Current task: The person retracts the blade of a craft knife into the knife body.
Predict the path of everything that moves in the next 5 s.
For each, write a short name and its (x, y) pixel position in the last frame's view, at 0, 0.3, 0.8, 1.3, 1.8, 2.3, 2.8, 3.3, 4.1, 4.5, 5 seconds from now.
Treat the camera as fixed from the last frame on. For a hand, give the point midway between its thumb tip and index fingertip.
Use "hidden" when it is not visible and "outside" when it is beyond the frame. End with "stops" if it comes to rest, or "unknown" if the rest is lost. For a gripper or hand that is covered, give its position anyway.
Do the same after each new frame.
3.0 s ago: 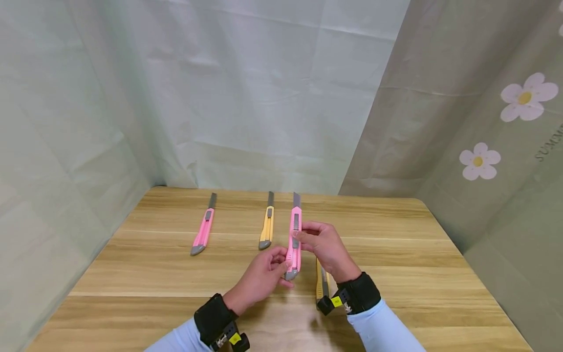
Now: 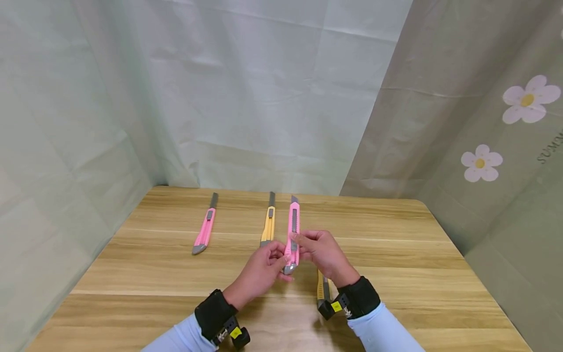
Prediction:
pink craft knife: (293, 237) (292, 236) (291, 235) (290, 235) (289, 234) (289, 236) (293, 243) (300, 258) (306, 269) stops
left hand: (281, 256) (281, 255) (280, 255) (279, 255) (278, 254) (280, 255) (284, 263) (289, 280) (293, 294) stops
right hand: (281, 237) (281, 237) (280, 239) (279, 240) (278, 243) (278, 244) (283, 240) (290, 232) (293, 238) (294, 245) (296, 246)

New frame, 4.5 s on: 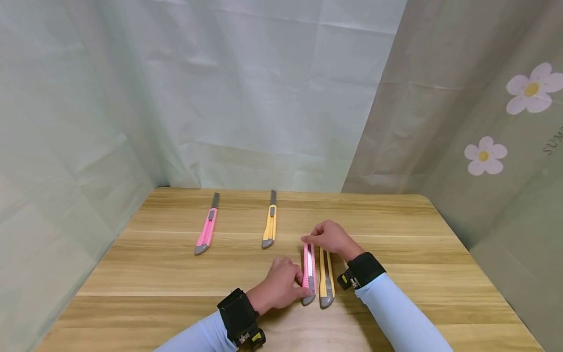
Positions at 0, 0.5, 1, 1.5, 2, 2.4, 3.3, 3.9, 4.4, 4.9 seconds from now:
yellow craft knife: (271, 223) (271, 223) (271, 223) (271, 223) (271, 223) (271, 223) (270, 223) (268, 221) (272, 208) (281, 210)
left hand: (298, 295) (298, 293) (298, 293) (299, 293) (298, 290) (292, 280) (284, 287) (285, 274) (273, 247) (265, 234)
right hand: (297, 243) (298, 245) (299, 246) (299, 247) (300, 242) (289, 227) (261, 218) (259, 213) (259, 199) (269, 198)

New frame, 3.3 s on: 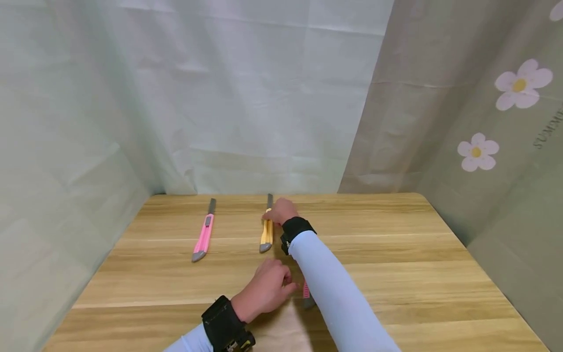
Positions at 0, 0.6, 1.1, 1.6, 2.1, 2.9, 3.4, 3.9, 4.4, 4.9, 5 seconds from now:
yellow craft knife: (267, 227) (265, 224) (268, 212) (277, 213) (286, 226) (295, 237) stops
left hand: (283, 290) (283, 277) (271, 251) (262, 238) (272, 248) (283, 259) stops
right hand: (258, 221) (256, 217) (255, 203) (265, 201) (273, 210) (282, 214) stops

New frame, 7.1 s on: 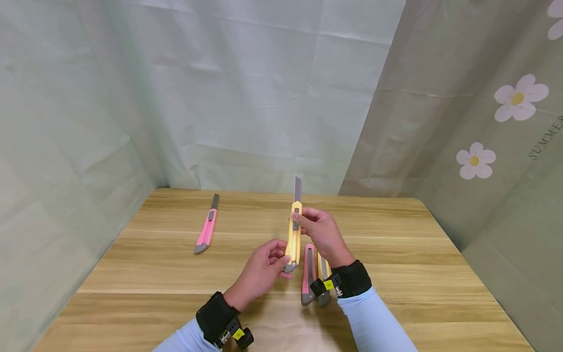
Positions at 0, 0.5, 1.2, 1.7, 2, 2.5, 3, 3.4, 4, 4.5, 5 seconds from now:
yellow craft knife: (295, 235) (293, 233) (292, 232) (292, 232) (292, 232) (291, 231) (290, 229) stops
left hand: (283, 254) (282, 253) (280, 251) (281, 251) (280, 251) (279, 249) (278, 247) stops
right hand: (283, 214) (282, 216) (279, 218) (280, 218) (280, 219) (278, 221) (277, 220) (276, 220) stops

